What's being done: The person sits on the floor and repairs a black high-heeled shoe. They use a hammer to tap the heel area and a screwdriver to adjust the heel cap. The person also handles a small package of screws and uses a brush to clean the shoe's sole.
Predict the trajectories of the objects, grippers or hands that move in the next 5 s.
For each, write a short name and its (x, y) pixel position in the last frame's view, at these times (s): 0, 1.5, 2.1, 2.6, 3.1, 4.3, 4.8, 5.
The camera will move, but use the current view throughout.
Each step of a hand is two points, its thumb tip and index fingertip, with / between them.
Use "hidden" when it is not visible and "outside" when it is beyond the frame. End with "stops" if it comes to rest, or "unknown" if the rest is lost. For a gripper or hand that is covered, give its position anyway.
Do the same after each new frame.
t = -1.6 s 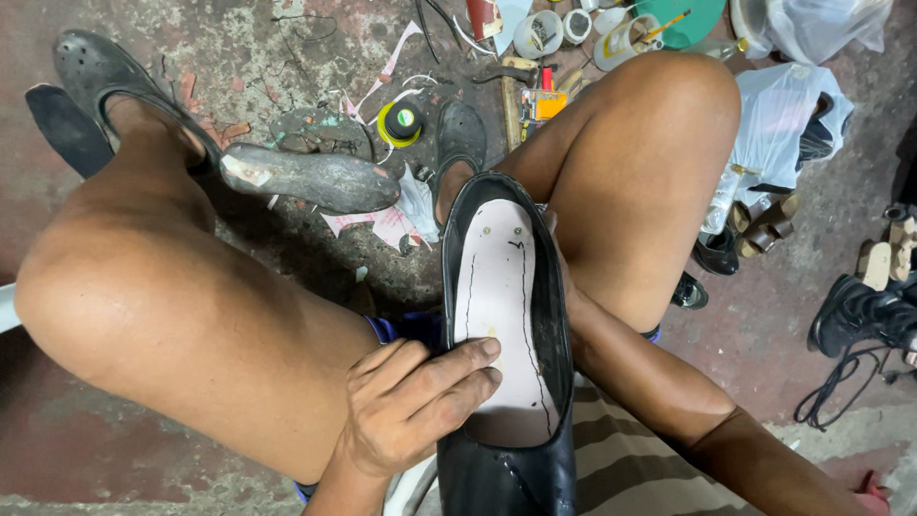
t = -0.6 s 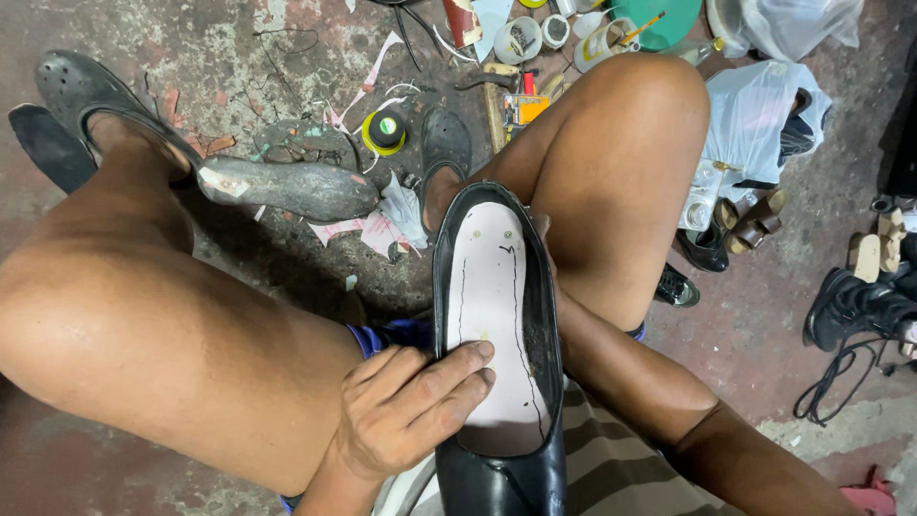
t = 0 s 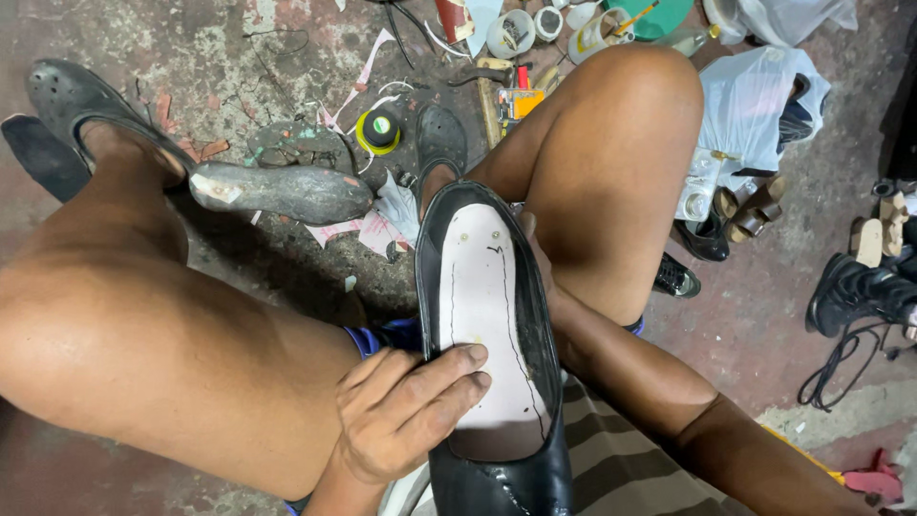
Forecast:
black heeled shoe with plain white insole: (491, 355) (475, 351) (488, 353) (498, 342) (471, 342) (338, 266) (317, 196) (304, 161)
left hand: (478, 381)/(478, 376) (462, 365)/(450, 334) (459, 357)/(464, 337) (449, 381)/(423, 307) (461, 340)/(462, 318) (252, 260)/(196, 203) (304, 213)/(230, 158) (330, 230)/(278, 197)
right hand: (506, 220)/(451, 244) (516, 223)/(455, 239) (512, 213)/(453, 231) (517, 211)/(460, 220) (554, 214)/(471, 198) (451, 318)/(433, 247) (378, 287)/(399, 232) (350, 262)/(370, 208)

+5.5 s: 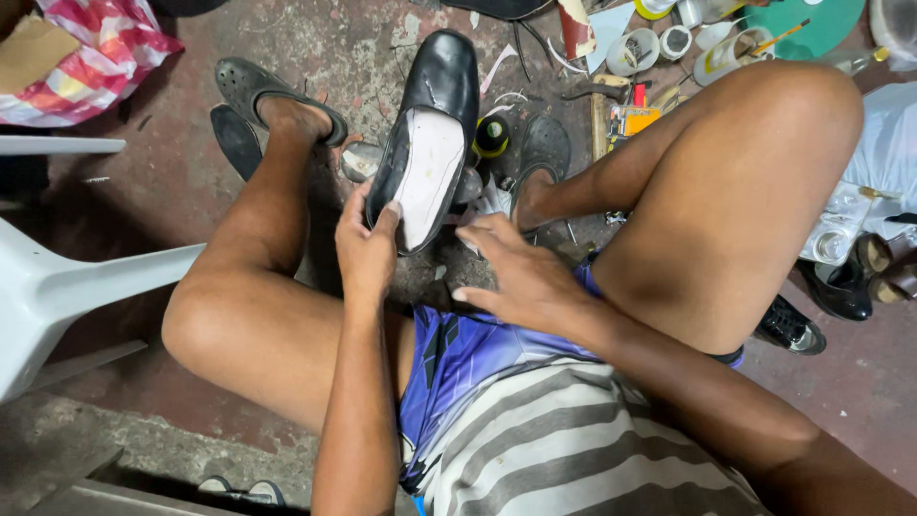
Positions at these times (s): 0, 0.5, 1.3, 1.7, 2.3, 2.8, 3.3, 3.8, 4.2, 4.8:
black heeled shoe with plain white insole: (430, 140) (376, 135) (361, 166) (372, 150) (413, 133) (357, 138) (354, 147) (395, 131) stops
wooden-handled hammer: (598, 120) (598, 120) (598, 120) (598, 120) (598, 120) (598, 120) (598, 120) (615, 120) (640, 120) (747, 117)
left hand: (398, 207)/(385, 182) (377, 204)/(366, 187) (343, 228)/(356, 223) (375, 243)/(371, 213) (425, 222)/(373, 180) (397, 229)/(343, 186) (398, 229)/(340, 190) (420, 214)/(353, 173) (416, 215)/(350, 173) (413, 217)/(333, 171)
right hand: (464, 296)/(468, 228) (719, 247)/(726, 231) (613, 296)/(596, 271) (614, 289)/(603, 273) (660, 315)/(658, 307) (673, 329)/(678, 326) (580, 195)/(598, 176) (551, 162)/(571, 152) (586, 138)/(603, 135) (690, 164)/(690, 107)

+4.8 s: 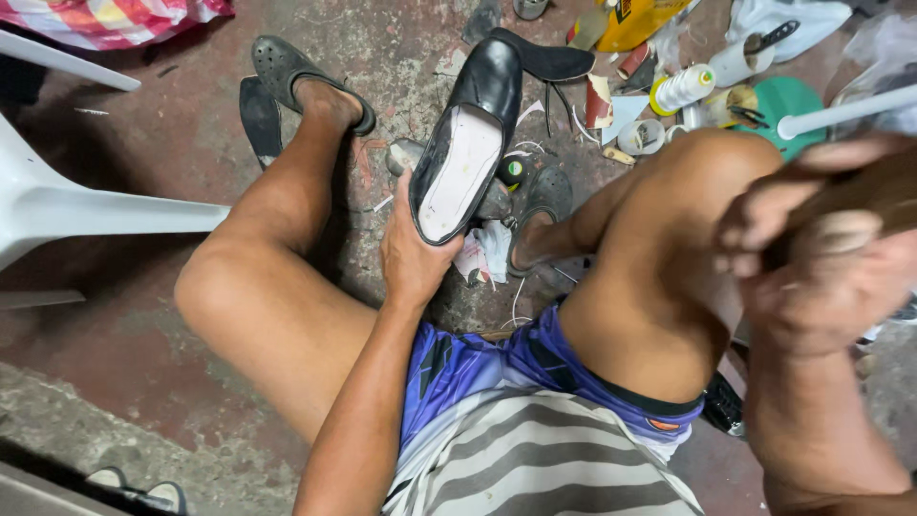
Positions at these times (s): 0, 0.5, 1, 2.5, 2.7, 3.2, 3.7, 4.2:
black heeled shoe with plain white insole: (467, 140) (457, 136) (470, 140) (462, 150) (458, 164) (474, 164) (476, 156) (494, 128)
wooden-handled hammer: (853, 198) (514, 178) (490, 190) (520, 160) (487, 176) (481, 193) (567, 179) (485, 207)
left hand: (461, 230)/(400, 167) (460, 223)/(390, 161) (467, 231)/(398, 161) (461, 241)/(408, 182) (463, 236)/(407, 178) (458, 245)/(409, 184) (467, 231)/(418, 175) (480, 232)/(429, 172)
right hand: (797, 226)/(792, 181) (504, 229)/(516, 220) (512, 233)/(524, 234) (511, 220)/(518, 218) (515, 214)/(513, 232) (505, 246)/(504, 256) (554, 261)/(545, 255) (501, 254)/(511, 246)

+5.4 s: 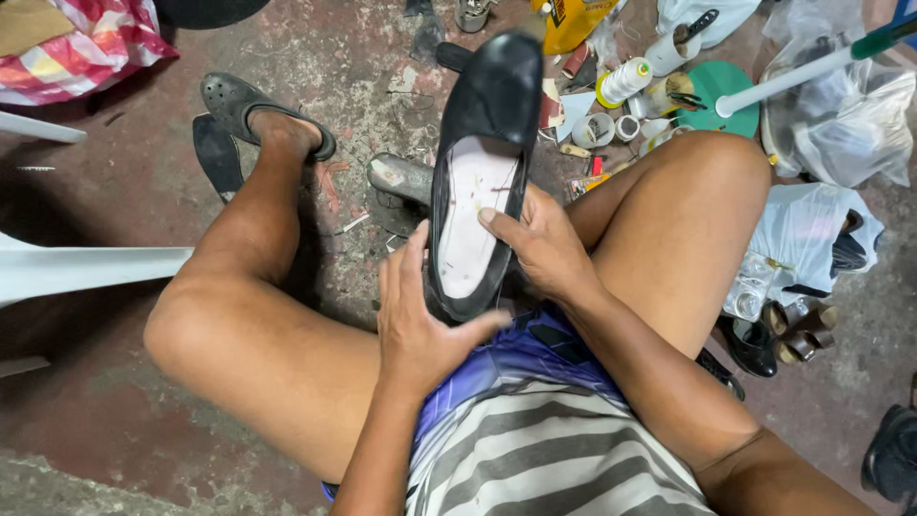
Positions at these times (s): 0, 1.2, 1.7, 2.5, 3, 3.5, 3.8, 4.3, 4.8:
black heeled shoe with plain white insole: (484, 175) (375, 284) (402, 216) (382, 223) (390, 223) (417, 231) (413, 231) (408, 226) (391, 227)
left hand: (487, 313)/(421, 232) (356, 248)/(378, 221) (418, 247)/(408, 236) (401, 256)/(384, 246) (416, 252)/(396, 245) (425, 253)/(399, 194) (424, 241)/(400, 194) (416, 233)/(393, 195) (397, 237)/(364, 193)
right hand: (481, 217)/(472, 188) (460, 327)/(446, 293) (457, 334)/(459, 286) (457, 341)/(455, 297) (463, 337)/(461, 290) (470, 318)/(463, 282) (469, 312)/(462, 276) (467, 303)/(458, 268) (470, 305)/(457, 249)

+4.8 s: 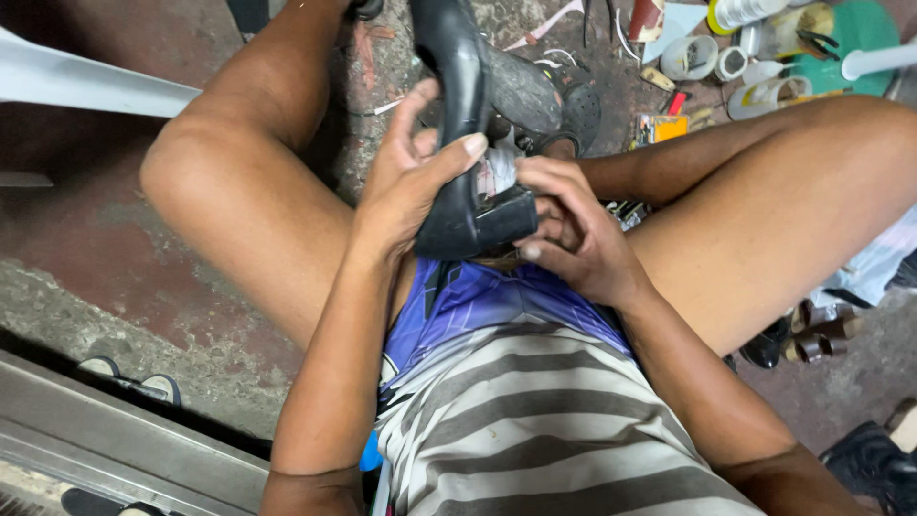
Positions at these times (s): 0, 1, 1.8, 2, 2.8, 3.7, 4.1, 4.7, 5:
black heeled shoe with plain white insole: (461, 129) (302, 205) stops
black heeled shoe with pink printed insole: hidden (235, 246) (237, 261) (225, 229) (382, 181) (504, 165) (590, 141) (576, 127) (563, 129)
left hand: (472, 143)/(437, 78) (286, 246)/(257, 250) (261, 294)/(255, 293) (271, 309)/(256, 299) (458, 293)/(436, 271) (371, 239)/(376, 198) (487, 275)/(521, 214) (526, 268)/(526, 191) (517, 257)/(527, 190)
right hand: (527, 246)/(530, 176) (532, 204)/(523, 193) (523, 194)/(516, 176) (475, 251)/(458, 196) (501, 355)/(517, 308) (555, 332)/(559, 255) (589, 279)/(548, 214) (586, 203)/(530, 181) (585, 207)/(543, 191)

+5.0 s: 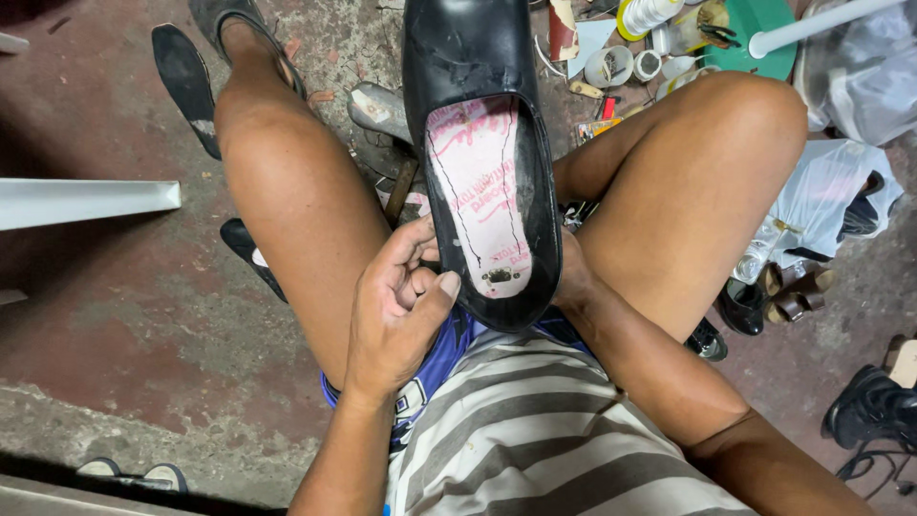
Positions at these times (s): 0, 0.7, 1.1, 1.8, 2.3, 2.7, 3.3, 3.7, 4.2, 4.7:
black heeled shoe with pink printed insole: (480, 158) (368, 54) (351, 78) (267, 108) (259, 112) (269, 95) (392, 87) (400, 66) (419, 120) (431, 177)
awl with rounded wooden handle: hidden hidden hidden hidden hidden hidden hidden hidden (726, 222) (658, 332)
left hand: (456, 280)/(454, 219) (399, 149)/(382, 111) (374, 136)/(363, 99) (285, 159)/(287, 138) (303, 161)/(294, 150) (327, 158)/(317, 149) (407, 139)/(397, 126) (441, 130)/(428, 110) (454, 193)/(451, 153) (472, 258)/(441, 201)
right hand: (523, 221)/(484, 213) (745, 237)/(731, 221) (592, 279)/(579, 281) (574, 261)/(564, 268) (555, 222)/(548, 228) (532, 224)/(529, 222) (524, 200)/(531, 207) (603, 212)/(612, 226) (740, 219)/(739, 224) (640, 343)/(639, 297)

